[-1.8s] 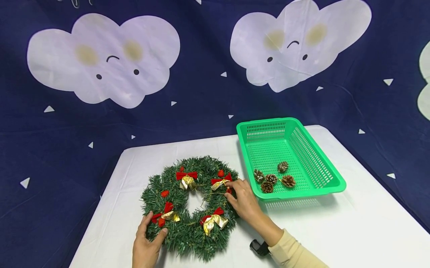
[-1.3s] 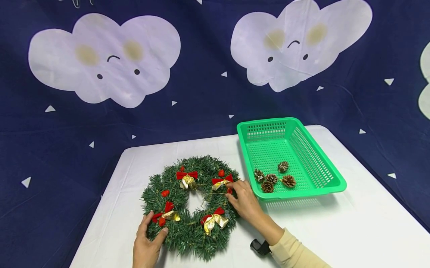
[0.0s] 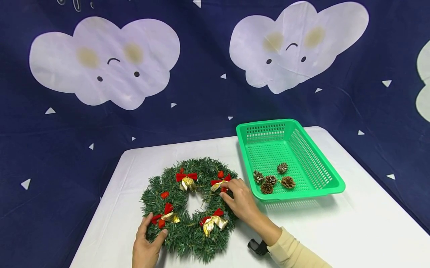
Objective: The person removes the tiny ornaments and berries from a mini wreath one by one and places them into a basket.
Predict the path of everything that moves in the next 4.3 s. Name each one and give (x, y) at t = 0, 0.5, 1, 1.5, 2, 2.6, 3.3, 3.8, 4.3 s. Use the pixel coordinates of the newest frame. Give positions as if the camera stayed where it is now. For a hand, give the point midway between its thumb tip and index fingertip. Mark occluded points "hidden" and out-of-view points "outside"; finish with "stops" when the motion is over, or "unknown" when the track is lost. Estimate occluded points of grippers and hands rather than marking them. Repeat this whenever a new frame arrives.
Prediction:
small red berry ornament: (224, 190) (221, 186) (227, 178) (236, 171) (247, 166) (257, 163) (266, 163) (270, 163) (274, 163)
right hand: (221, 190) (218, 187) (223, 178) (234, 171) (244, 167) (254, 163) (262, 164) (267, 165) (272, 165)

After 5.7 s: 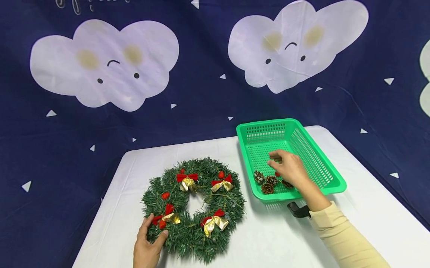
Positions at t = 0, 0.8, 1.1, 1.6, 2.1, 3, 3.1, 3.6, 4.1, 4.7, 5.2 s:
right hand: (270, 158) (249, 155) (243, 155) (234, 153) (227, 155) (218, 168) (219, 169) (220, 171) stops

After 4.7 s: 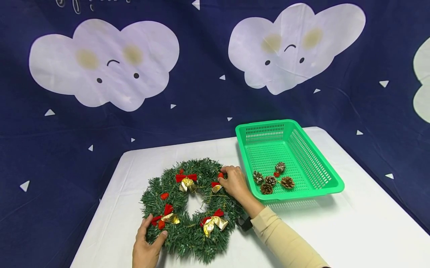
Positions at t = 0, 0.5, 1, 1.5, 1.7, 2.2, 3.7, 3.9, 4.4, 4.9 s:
small red berry ornament: (221, 175) (221, 175) (219, 172) (215, 169) (214, 167) (217, 163) (248, 156) (252, 159) (259, 163) (264, 169)
right hand: (220, 175) (220, 175) (218, 171) (214, 169) (213, 167) (217, 162) (248, 156) (251, 157) (258, 163) (263, 169)

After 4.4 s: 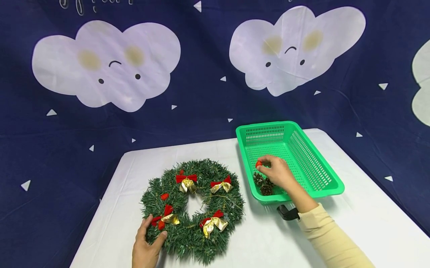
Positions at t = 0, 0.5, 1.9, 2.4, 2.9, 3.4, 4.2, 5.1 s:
small red berry ornament: (259, 165) (264, 170) (260, 189) stops
right hand: (258, 164) (264, 170) (261, 169) (252, 166) (239, 161) (225, 160) (201, 160) (187, 162)

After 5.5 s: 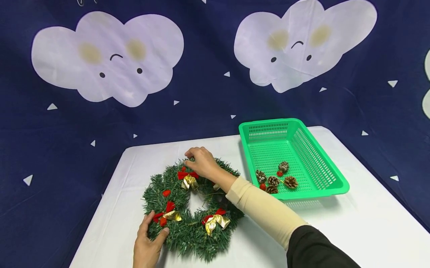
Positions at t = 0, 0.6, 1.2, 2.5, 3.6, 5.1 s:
small red berry ornament: (183, 169) hidden hidden (184, 166) (191, 159) (239, 157)
right hand: (185, 160) (181, 164) (183, 167) (183, 167) (190, 159) (238, 156)

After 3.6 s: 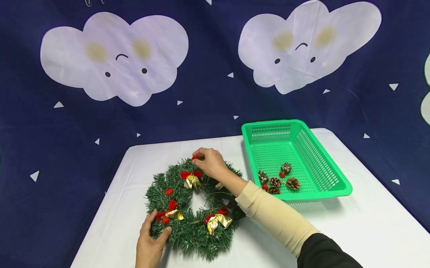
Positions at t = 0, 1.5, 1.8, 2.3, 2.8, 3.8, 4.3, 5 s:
small red berry ornament: (194, 159) (242, 157) (254, 159) (266, 163) (275, 165) (287, 172) (283, 179) (283, 179)
right hand: (193, 159) (241, 156) (252, 158) (265, 163) (274, 166) (285, 171) (283, 168) (253, 167)

